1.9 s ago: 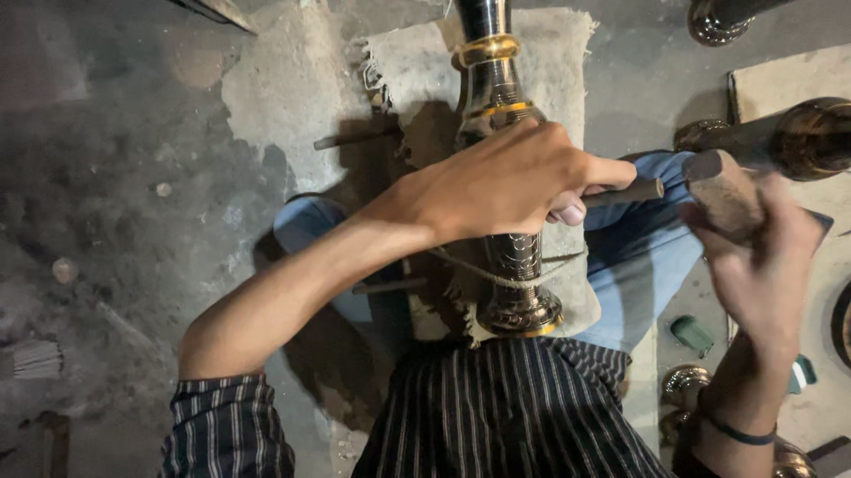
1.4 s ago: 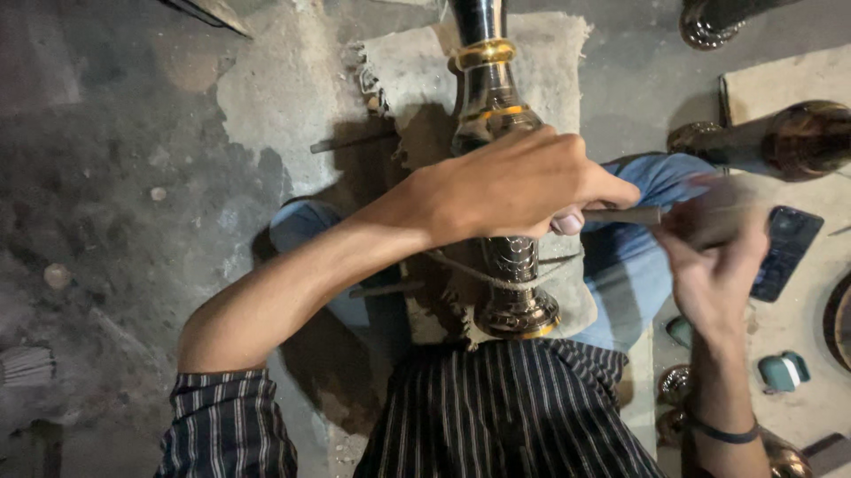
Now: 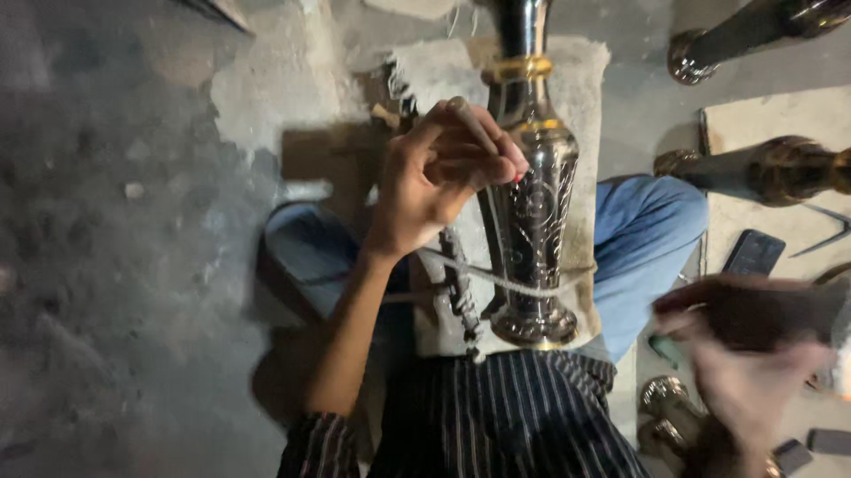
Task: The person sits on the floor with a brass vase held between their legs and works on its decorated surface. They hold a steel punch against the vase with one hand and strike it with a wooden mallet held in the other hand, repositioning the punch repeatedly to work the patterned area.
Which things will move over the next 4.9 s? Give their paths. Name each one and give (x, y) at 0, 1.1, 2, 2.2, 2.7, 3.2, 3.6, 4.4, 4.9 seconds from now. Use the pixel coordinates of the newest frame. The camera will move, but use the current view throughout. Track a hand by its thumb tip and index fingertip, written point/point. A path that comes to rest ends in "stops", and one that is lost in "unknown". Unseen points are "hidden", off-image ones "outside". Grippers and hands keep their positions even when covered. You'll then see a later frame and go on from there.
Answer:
steel punch: (480, 133) (494, 175) (468, 199) (467, 203) (468, 204) (505, 182) (520, 177) (567, 216) (480, 187)
wooden mallet: (758, 316) (463, 131) (382, 142) (411, 163) (293, 164) (438, 137) (734, 53) (795, 173) (693, 206)
left hand: (507, 169)/(499, 154) (512, 188)/(509, 194) (494, 200)/(472, 189) (495, 200)/(471, 196) (503, 202)/(480, 196) (525, 202)/(520, 190) (529, 193)/(525, 197) (537, 209)/(572, 191) (512, 190)/(519, 180)
right hand: (654, 294)/(687, 284) (579, 93)/(492, 13) (488, 94)/(434, 71) (482, 103)/(423, 77) (448, 120)/(382, 92) (552, 107)/(479, 53) (693, 124)/(656, 84) (751, 200)/(773, 132) (675, 234)/(698, 186)

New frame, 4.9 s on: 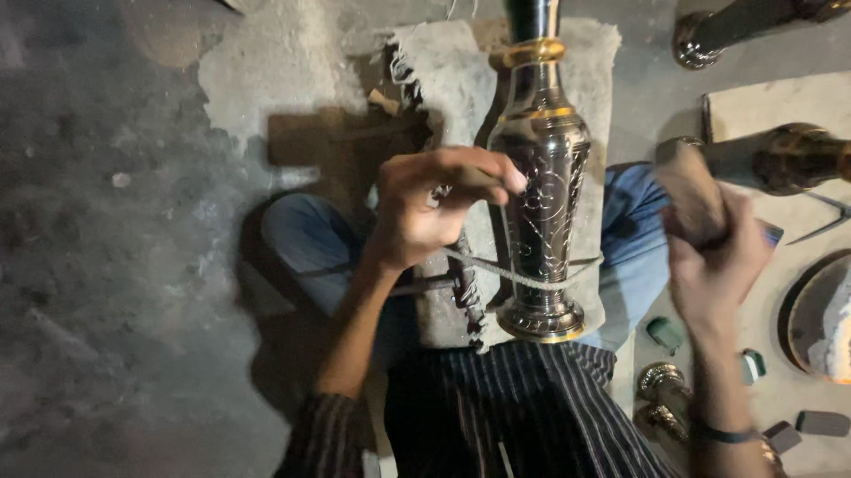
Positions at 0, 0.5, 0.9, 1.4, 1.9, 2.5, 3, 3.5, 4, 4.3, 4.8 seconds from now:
steel punch: (481, 178) (479, 167) (488, 179) (469, 190) (465, 195) (561, 167) (603, 224) (588, 223) (565, 191) (554, 194) (540, 211)
wooden mallet: (694, 197) (736, 61) (405, 113) (359, 136) (410, 149) (718, 211) (786, 225) (707, 239) (706, 188) (684, 189) (666, 246)
left hand: (514, 181)/(522, 170) (497, 186)/(484, 182) (515, 198)/(514, 190) (497, 196)/(476, 192) (478, 197)/(453, 185) (564, 191)/(578, 167) (555, 194)/(620, 211) (559, 188)/(606, 208) (541, 180)/(580, 183) (532, 184)/(569, 185) (520, 190)/(554, 211)
right hand: (676, 224)/(700, 176) (665, 101)/(705, 62) (582, 99)/(565, 56) (535, 95)/(499, 52) (531, 109)/(482, 57) (688, 196)/(754, 169) (734, 231)/(791, 199) (745, 244)/(783, 209) (755, 214)/(768, 175) (752, 227)/(753, 191) (681, 247)/(704, 200)

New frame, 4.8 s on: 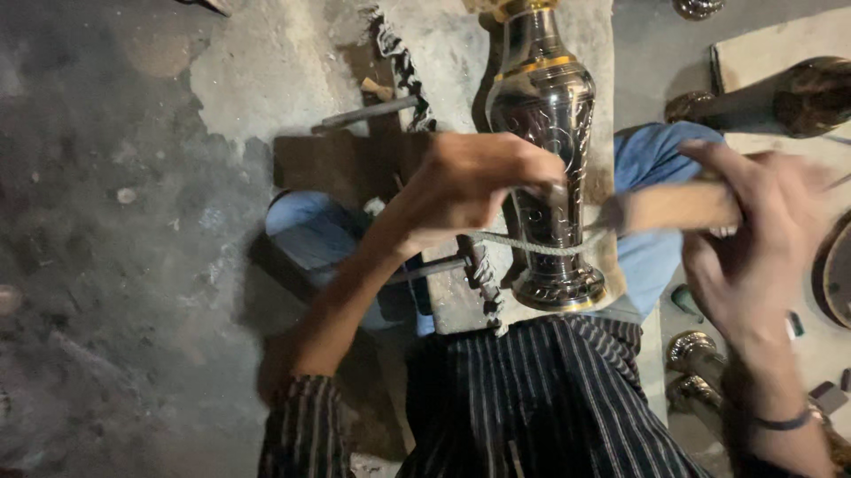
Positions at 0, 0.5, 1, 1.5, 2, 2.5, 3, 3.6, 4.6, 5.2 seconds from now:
steel punch: (548, 183) (480, 149) (490, 143) (522, 144) (572, 179) (622, 181) (633, 196) (584, 159) (485, 169) (538, 146)
wooden mallet: (685, 207) (717, 130) (436, 113) (544, 34) (708, 149) (765, 183) (797, 204) (695, 119) (390, 137) (610, 79)
left hand: (525, 165)/(562, 181) (514, 156)/(492, 149) (519, 153)/(513, 158) (520, 153)/(528, 156) (560, 172)/(595, 165) (576, 166)/(628, 168) (584, 180)/(644, 173) (549, 166)/(600, 136) (514, 172)/(514, 174) (532, 157)/(548, 135)
right hand: (701, 206)/(721, 153) (653, 128)/(680, 114) (606, 48)/(582, 10) (684, 77)/(663, 35) (746, 191)/(774, 129) (703, 220)/(761, 181) (772, 223)/(786, 197) (759, 141)/(751, 136) (573, 89)/(553, 78) (675, 89)/(646, 61)

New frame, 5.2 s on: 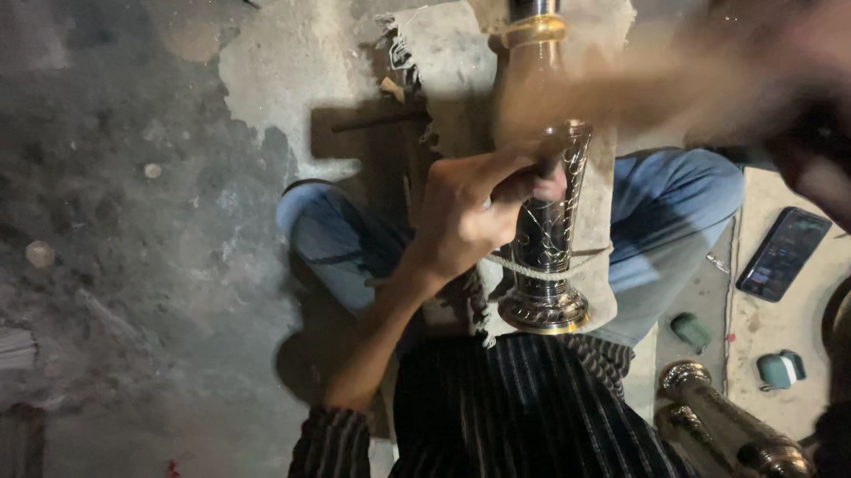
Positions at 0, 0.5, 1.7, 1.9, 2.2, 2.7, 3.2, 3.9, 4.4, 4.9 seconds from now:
steel punch: (548, 162) (587, 183) (624, 210) (619, 198) (573, 164) (496, 174) (502, 182) (573, 170) (505, 53) (625, 169)
wooden mallet: (632, 100) (693, 157) (730, 210) (716, 183) (702, 142) (703, 21) (536, 121) (708, 117) (759, 181) (740, 180)
left hand: (541, 172)/(557, 153) (546, 185)/(594, 164) (561, 159)/(643, 177) (571, 164)/(658, 154) (569, 185)/(593, 163) (509, 175)/(509, 171) (500, 182)/(520, 181) (551, 183)/(589, 161) (546, 108)/(554, 102) (572, 164)/(628, 163)
right hand: (697, 117)/(670, 84) (743, 191)/(732, 151) (716, 236)/(775, 199) (731, 226)/(758, 188) (768, 166)/(759, 144) (721, 89)/(713, 87) (601, 110)/(584, 83) (710, 161)/(709, 87) (678, 200)/(738, 167) (656, 183)/(686, 172)

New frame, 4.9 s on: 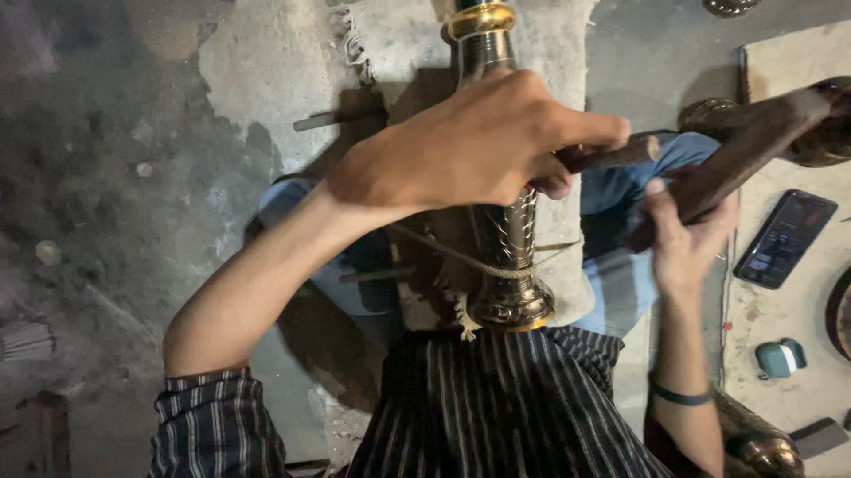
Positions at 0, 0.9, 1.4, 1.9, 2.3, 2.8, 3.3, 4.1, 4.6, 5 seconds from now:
steel punch: (609, 155) (585, 148) (514, 148) (475, 156) (496, 165) (523, 175) (576, 134) (559, 127) (492, 158) (491, 154)
wooden mallet: (738, 162) (790, 105) (590, 85) (599, 21) (528, 135) (668, 94) (714, 162) (740, 18) (579, 41) (641, 33)
left hand: (555, 151)/(611, 149) (550, 180)/(573, 151) (497, 179)/(516, 140) (501, 162)/(489, 155) (489, 176)/(508, 169) (501, 175)/(528, 149) (557, 150)/(574, 126) (532, 152)/(554, 131) (492, 163)/(494, 152) (512, 163)/(496, 146)
right hand: (649, 167)/(681, 154) (738, 146)/(727, 89) (674, 89)/(624, 9) (659, 86)/(612, 52) (591, 89)/(556, 114) (694, 120)/(662, 67) (637, 167)/(697, 128) (745, 96)/(737, 47) (690, 88)/(676, 22) (712, 110)/(698, 44)

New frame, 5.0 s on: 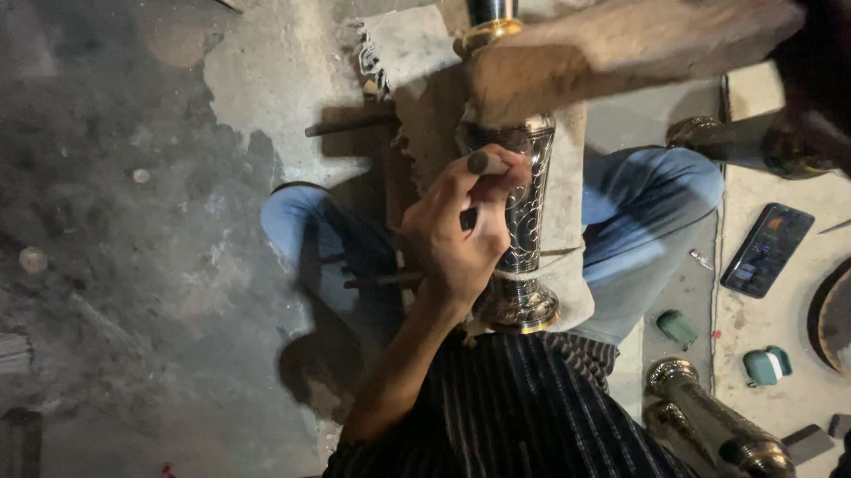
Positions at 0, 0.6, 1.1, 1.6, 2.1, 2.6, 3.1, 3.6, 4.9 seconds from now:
steel punch: (492, 165) (509, 168) (457, 62) (620, 190) (634, 211) (628, 230) (640, 205) (639, 203) (550, 134)
wooden mallet: (632, 56) (571, 102) (724, 144) (709, 172) (749, 233) (747, 261) (680, 249) (736, 212) hidden
left hand: (511, 174)/(497, 157) (507, 171)/(515, 152) (520, 122)/(507, 100) (564, 174)/(640, 159) (558, 168)/(655, 176) (569, 189)/(608, 208) (583, 175)/(682, 164) (576, 173)/(651, 182) (538, 154)/(557, 118)
right hand: (698, 128)/(684, 67) (695, 142)/(680, 65) (645, 149)/(709, 112) (647, 199)/(707, 168) (698, 226)/(752, 200) (689, 245)/(769, 241) (644, 258)/(659, 231) (692, 213)/(753, 187) (693, 116)/(703, 74)

